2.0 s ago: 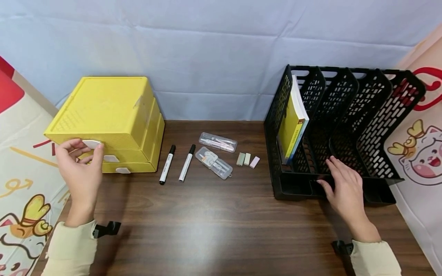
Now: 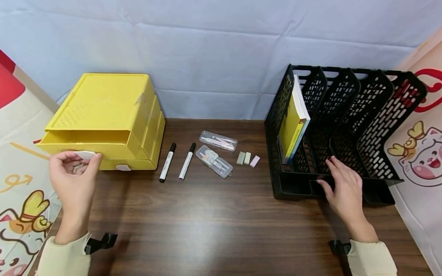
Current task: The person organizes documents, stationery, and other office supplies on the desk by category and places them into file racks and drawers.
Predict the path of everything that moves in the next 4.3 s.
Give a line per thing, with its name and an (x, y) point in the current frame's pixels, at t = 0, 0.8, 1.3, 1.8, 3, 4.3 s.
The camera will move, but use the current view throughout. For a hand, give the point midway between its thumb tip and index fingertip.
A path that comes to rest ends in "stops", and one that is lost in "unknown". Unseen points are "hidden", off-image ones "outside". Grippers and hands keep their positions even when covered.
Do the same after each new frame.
yellow plastic drawer with white handle: (88, 148) (82, 157) (81, 162) stops
left hand: (95, 155) (84, 177) (83, 188) (85, 189) (148, 195) (177, 167)

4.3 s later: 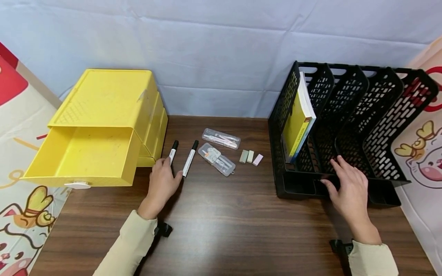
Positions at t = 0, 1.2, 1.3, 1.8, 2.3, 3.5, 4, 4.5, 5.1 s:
white marker with black cap: (171, 157) (181, 155) (181, 156) (186, 163) (191, 176) (128, 161) (87, 150) (95, 156) (94, 168)
left hand: (180, 164) (180, 165) (180, 165) (181, 170) (183, 182) (123, 165) (78, 154) (88, 159) (93, 170)

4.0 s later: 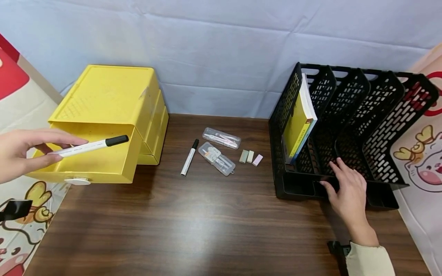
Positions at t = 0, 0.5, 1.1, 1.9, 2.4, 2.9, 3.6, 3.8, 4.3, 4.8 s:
white marker with black cap: (87, 147) (95, 154) (94, 166) (103, 172) stops
left hand: (78, 151) (88, 157) (93, 167) (98, 156) (99, 144) (121, 139) (188, 158) (200, 161) (202, 154) (196, 153)

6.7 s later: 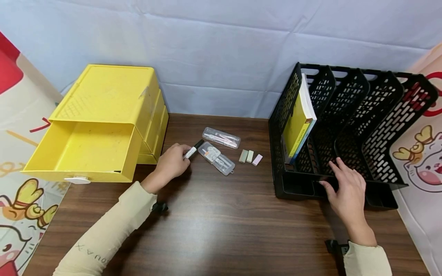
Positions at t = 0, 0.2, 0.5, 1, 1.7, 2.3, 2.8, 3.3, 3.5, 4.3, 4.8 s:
white marker with black cap: (189, 154) (191, 153) (195, 155) (197, 165) (157, 151) (99, 141) (82, 145) (95, 162) (97, 164) (98, 166) (94, 165)
left hand: (194, 154) (195, 154) (198, 156) (197, 165) (160, 155) (99, 143) (79, 147) (98, 165) (107, 167) (110, 165) (102, 154)

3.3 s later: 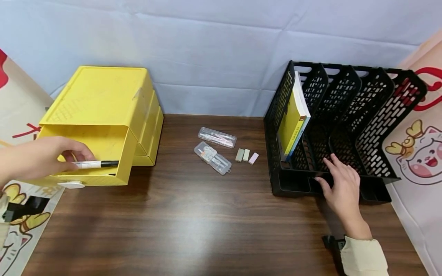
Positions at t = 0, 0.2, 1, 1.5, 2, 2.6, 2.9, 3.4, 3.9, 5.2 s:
left hand: (93, 167) (101, 169) (105, 168) (97, 157) (73, 159) (51, 177) (53, 190) (80, 191) (90, 189) (79, 174)

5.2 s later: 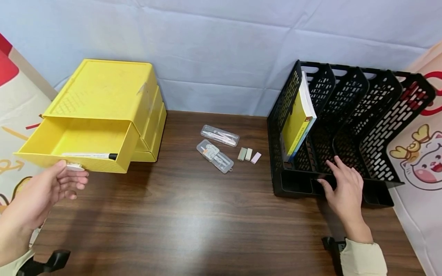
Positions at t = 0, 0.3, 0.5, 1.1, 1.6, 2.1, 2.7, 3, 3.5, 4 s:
yellow plastic drawer with white handle: (80, 149) (83, 145) (84, 143) (90, 133) (94, 127) stops
left hand: (81, 168) (86, 159) (89, 153) (98, 139) (103, 132) (102, 132) (108, 139) (112, 147) (116, 147) (116, 147)

